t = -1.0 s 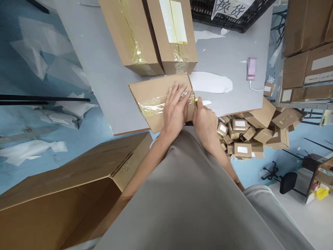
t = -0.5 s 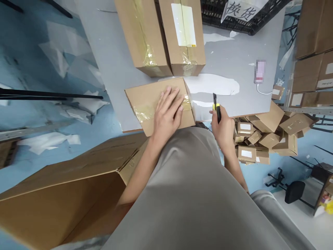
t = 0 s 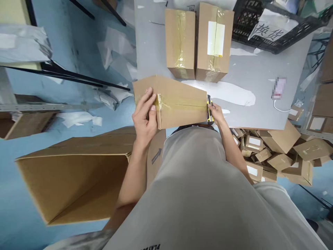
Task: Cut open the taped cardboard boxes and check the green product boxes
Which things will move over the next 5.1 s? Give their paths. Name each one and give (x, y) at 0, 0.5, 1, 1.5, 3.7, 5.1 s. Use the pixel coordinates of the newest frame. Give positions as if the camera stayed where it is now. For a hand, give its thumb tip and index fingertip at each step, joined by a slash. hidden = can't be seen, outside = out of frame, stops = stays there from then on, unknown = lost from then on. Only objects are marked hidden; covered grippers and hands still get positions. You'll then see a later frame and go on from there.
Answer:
taped brown cardboard box: (172, 102) (206, 106) (203, 105) (202, 105) (209, 103) (208, 100)
black and yellow utility knife: (210, 109) (236, 106) (195, 107) (196, 104) (242, 99) (191, 118)
left hand: (157, 108)/(158, 95) (178, 106)/(181, 98) (184, 112)/(185, 100) (184, 112)/(185, 100) unknown
right hand: (207, 102)/(207, 105) (235, 108)/(234, 107) (195, 109)/(195, 103) (191, 107)/(189, 103) (229, 98)/(234, 102) (192, 124)/(194, 115)

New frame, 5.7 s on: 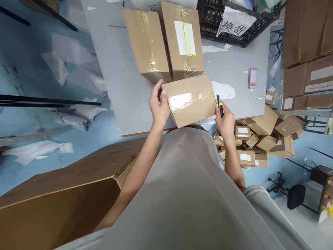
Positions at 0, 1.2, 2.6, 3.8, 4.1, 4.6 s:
taped brown cardboard box: (189, 100) (194, 96) (169, 103) (175, 110) (177, 109) (181, 109)
black and yellow utility knife: (220, 107) (243, 86) (215, 109) (208, 112) (206, 113) (210, 118)
left hand: (165, 89)/(165, 79) (212, 101)/(213, 93) (141, 102)/(124, 96) (149, 109)/(149, 111) (148, 107)/(148, 111) (150, 106)/(151, 109)
right hand: (217, 106)/(216, 100) (213, 100)/(212, 93) (206, 99)/(208, 103) unknown

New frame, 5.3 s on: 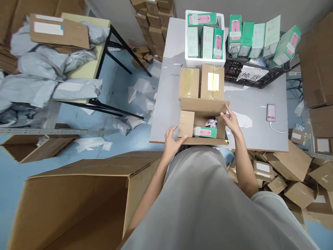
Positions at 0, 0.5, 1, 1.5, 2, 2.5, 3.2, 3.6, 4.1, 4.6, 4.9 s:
green product box with pink picture: (205, 132) (205, 132) (203, 133) (196, 135) (194, 126) (206, 116) (200, 117) (204, 114) (199, 117) (196, 109) (202, 110)
left hand: (186, 136)/(178, 126) (192, 138)/(195, 126) (196, 139)/(199, 127) (188, 132)/(189, 118) (188, 129)/(189, 117) (196, 133)/(192, 116) (191, 138)/(196, 132) (180, 123)/(184, 114) (193, 136)/(197, 122) (201, 129)/(189, 112) (199, 133)/(191, 116)
right hand: (220, 113)/(224, 104) (217, 115)/(222, 103) (209, 138)/(203, 128) (204, 139)/(195, 131) (200, 133)/(195, 122) (206, 123)/(214, 102) (211, 117)/(205, 100) (204, 122)/(200, 113) (205, 122)/(195, 124) (196, 123)/(201, 107) (203, 120)/(208, 106)

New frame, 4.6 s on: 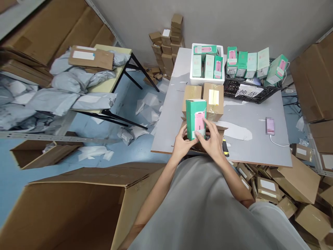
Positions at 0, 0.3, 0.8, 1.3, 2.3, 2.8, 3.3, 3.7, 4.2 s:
green product box with pink picture: (196, 120) (202, 121) (198, 121) (201, 122) (199, 124) (195, 124) (183, 132) (197, 116) (185, 112)
left hand: (201, 138)/(191, 123) (199, 142)/(192, 127) (200, 140)/(191, 129) (197, 140)/(193, 131) (195, 142)/(188, 131) (182, 131)/(181, 124) unknown
right hand: (196, 133)/(202, 118) (203, 130)/(208, 117) (199, 130)/(208, 116) (201, 130)/(206, 117) (197, 130)/(204, 116) (193, 133)/(199, 123) (180, 154)/(180, 150) (211, 110)/(213, 101) (205, 105)/(199, 115)

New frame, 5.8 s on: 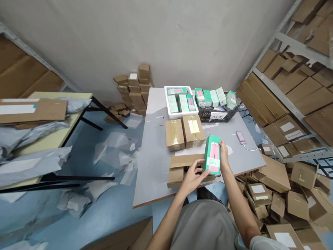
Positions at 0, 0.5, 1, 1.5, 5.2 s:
green product box with pink picture: (212, 155) (210, 121) (224, 91) (225, 98) (229, 97)
left hand: (210, 170)/(206, 162) (218, 129)/(208, 127) (231, 95)/(224, 95) (229, 104)/(225, 101) (249, 187)/(244, 187)
right hand: (219, 142)/(216, 142) (221, 128)/(218, 129) (235, 95)/(230, 97) (231, 100)/(232, 100) unknown

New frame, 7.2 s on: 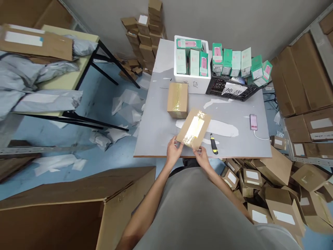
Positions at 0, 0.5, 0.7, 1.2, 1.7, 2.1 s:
taped cardboard box with white label: (194, 129) (187, 133) (185, 138) (182, 138) (186, 141) (186, 140)
left hand: (182, 141)/(176, 134) (179, 153)/(177, 149) (174, 155)/(173, 150) (171, 151)/(168, 148) (169, 145)/(169, 145) (168, 154)/(167, 153)
right hand: (192, 150)/(194, 147) (208, 134)/(208, 127) (204, 147)/(204, 141) (197, 153)/(200, 145) (202, 149)/(202, 143) (203, 153)/(203, 150)

